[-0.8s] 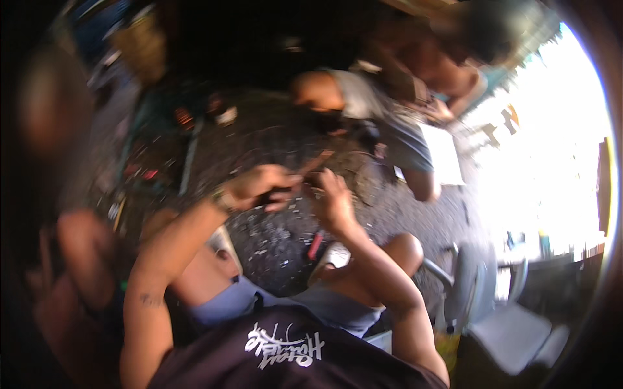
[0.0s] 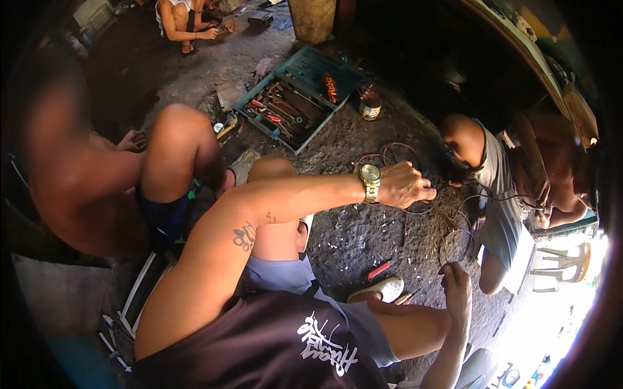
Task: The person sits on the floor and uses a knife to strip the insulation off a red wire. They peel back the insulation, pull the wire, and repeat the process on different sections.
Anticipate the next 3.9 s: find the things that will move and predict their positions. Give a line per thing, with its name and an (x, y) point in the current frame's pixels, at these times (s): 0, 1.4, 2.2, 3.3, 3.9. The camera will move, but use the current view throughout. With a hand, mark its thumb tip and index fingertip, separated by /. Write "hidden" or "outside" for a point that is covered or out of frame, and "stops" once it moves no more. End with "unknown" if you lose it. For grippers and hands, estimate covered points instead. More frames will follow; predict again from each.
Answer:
small twisted copper wire bundle: hidden (431, 228) (443, 229) (445, 237) (436, 256)
left hand: (420, 197)/(423, 193) (406, 207)/(408, 206) (413, 224)/(407, 216) (424, 243)/(420, 233) (412, 254)/(418, 251)
right hand: (446, 268)/(442, 274) (458, 246)/(458, 238) (435, 247)/(431, 243) (458, 246)/(450, 241) (451, 258)/(445, 249)

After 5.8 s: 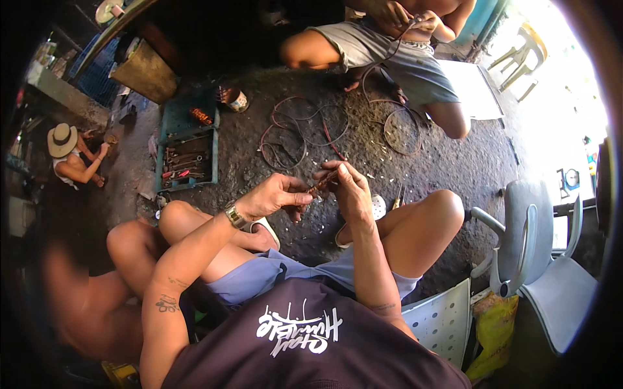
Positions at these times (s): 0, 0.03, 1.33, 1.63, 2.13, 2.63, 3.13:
small twisted copper wire bundle: (322, 182) (322, 182) (195, 119) stops
looped red and black wire: (299, 130) (299, 130) (299, 130) (299, 130) (299, 130) (296, 131) (287, 138)
left hand: (310, 195)/(315, 199) (309, 195)/(312, 195) (196, 127)/(198, 133) (221, 143)/(224, 145) (250, 160)/(252, 162) (258, 162)/(260, 165) (257, 165)/(259, 167)
right hand: (341, 166)/(326, 160) (340, 166)/(325, 159) (321, 205)/(326, 208) (333, 171)/(337, 174) (311, 151)/(334, 133) (306, 149)/(310, 141) (290, 158)/(297, 154)

